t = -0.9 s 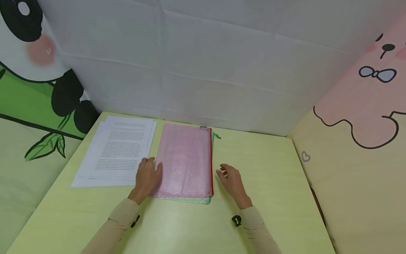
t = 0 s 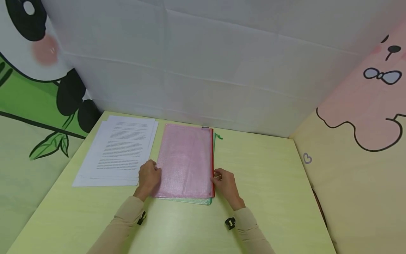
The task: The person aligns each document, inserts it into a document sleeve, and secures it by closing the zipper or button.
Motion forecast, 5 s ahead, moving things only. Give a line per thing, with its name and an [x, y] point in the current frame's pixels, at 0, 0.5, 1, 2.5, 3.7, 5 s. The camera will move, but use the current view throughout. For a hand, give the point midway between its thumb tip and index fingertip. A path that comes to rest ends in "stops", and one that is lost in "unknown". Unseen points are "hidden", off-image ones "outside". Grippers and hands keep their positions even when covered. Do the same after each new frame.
pink mesh document sleeve with red zipper: [185, 161] [185, 160] [188, 162] [207, 183] stops
left hand: [152, 167] [152, 168] [155, 166] [173, 191] [172, 192] [177, 177]
right hand: [206, 175] [206, 175] [210, 175] [232, 201] [230, 202] [232, 178]

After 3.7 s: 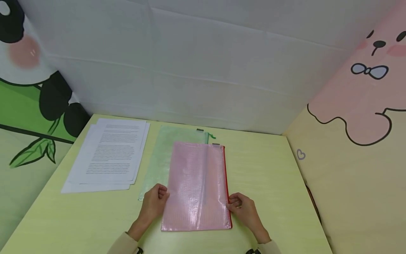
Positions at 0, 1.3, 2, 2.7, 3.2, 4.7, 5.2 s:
left hand: [162, 192] [167, 178] [175, 170] [181, 164] [185, 161] [195, 148] [200, 144]
right hand: [222, 201] [223, 176] [220, 164] [217, 155] [217, 153] [214, 151] [212, 151]

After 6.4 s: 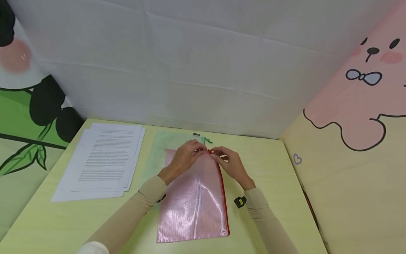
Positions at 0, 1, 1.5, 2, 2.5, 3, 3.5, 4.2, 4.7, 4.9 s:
left hand: [200, 152] [200, 154] [200, 155] [199, 154] [198, 153] [195, 151] [194, 150] [185, 145] [180, 142] [178, 142]
right hand: [206, 154] [205, 153] [207, 156] [208, 160] [210, 162] [213, 167] [216, 172] [226, 180] [232, 184] [235, 186]

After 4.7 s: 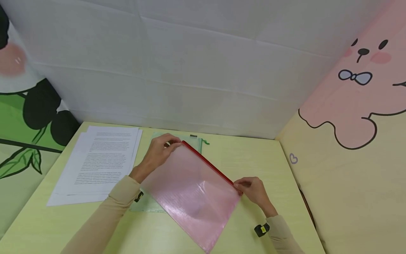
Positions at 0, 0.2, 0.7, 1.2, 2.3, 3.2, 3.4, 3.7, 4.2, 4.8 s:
pink mesh document sleeve with red zipper: [192, 192] [191, 191] [191, 191] [192, 191] [197, 195] [198, 196] [198, 196] [200, 196] [204, 194] [204, 191]
left hand: [176, 144] [174, 143] [173, 143] [175, 144] [184, 150] [187, 151] [187, 150] [187, 149] [177, 149] [161, 155]
right hand: [229, 185] [231, 186] [236, 189] [239, 191] [231, 181] [213, 172] [213, 173] [215, 173] [221, 174] [225, 174]

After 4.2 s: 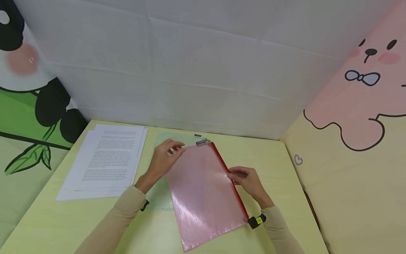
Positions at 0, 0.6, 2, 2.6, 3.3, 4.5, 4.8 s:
pink mesh document sleeve with red zipper: [206, 193] [206, 190] [199, 185] [191, 185] stops
left hand: [180, 148] [165, 154] [163, 167] [160, 164] [160, 167] [149, 161] [144, 160]
right hand: [223, 173] [227, 174] [222, 177] [215, 179] [214, 179] [201, 167] [196, 165]

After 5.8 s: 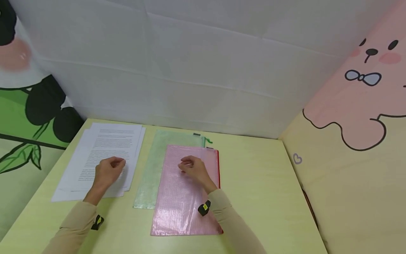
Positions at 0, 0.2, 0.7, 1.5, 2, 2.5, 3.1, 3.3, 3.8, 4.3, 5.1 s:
left hand: [120, 161] [115, 162] [108, 164] [92, 166] [81, 167] [73, 170] [66, 172] [68, 172] [68, 174] [65, 175] [64, 174]
right hand: [175, 163] [171, 163] [162, 164] [146, 164] [136, 167] [129, 171] [125, 173] stops

